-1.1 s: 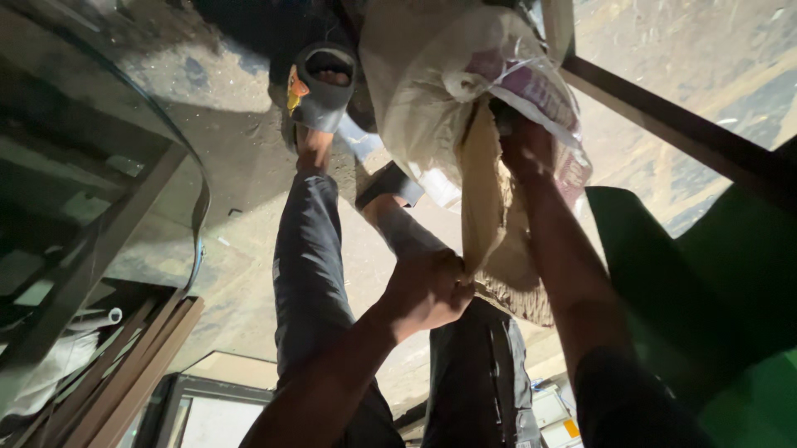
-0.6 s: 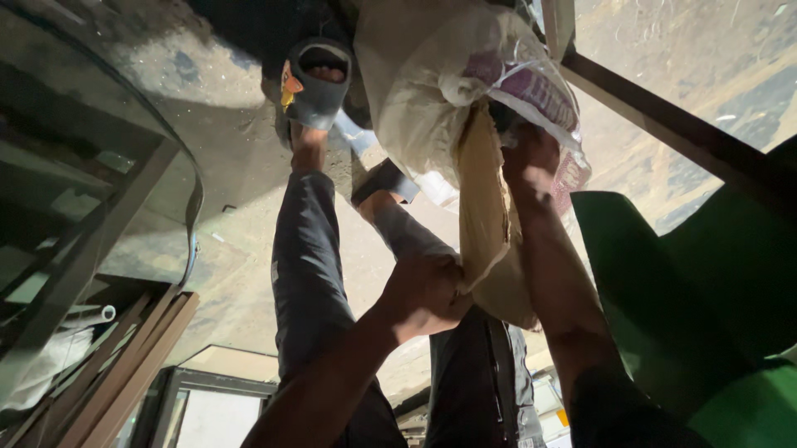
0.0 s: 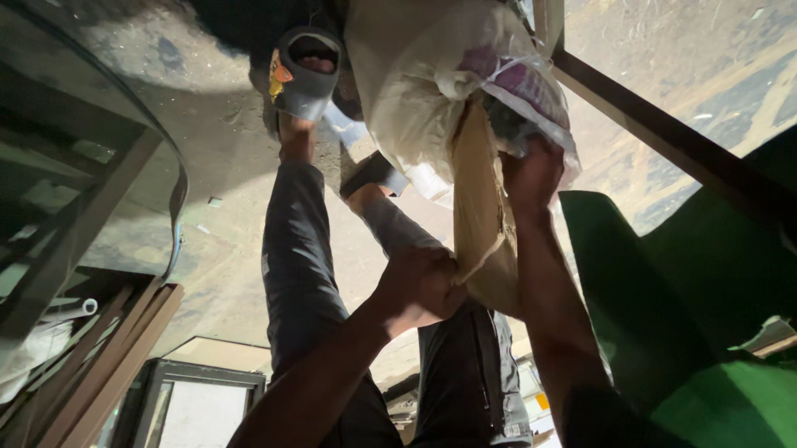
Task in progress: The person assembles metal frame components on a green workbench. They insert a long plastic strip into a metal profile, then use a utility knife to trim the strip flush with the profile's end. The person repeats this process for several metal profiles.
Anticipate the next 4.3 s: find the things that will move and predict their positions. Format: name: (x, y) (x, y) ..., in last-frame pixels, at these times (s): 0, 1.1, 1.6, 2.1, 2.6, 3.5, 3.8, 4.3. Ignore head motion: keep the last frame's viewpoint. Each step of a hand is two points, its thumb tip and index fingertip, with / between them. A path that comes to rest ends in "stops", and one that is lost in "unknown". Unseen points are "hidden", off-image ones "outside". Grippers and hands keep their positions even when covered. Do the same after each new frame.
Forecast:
bunch of clear plastic hardware packets: (508, 127) outside outside hidden hidden hidden hidden hidden
left hand: (460, 285)/(449, 281) (371, 348)/(354, 326) (309, 360)/(284, 356) outside unknown
right hand: (496, 139)/(522, 116) outside outside unknown

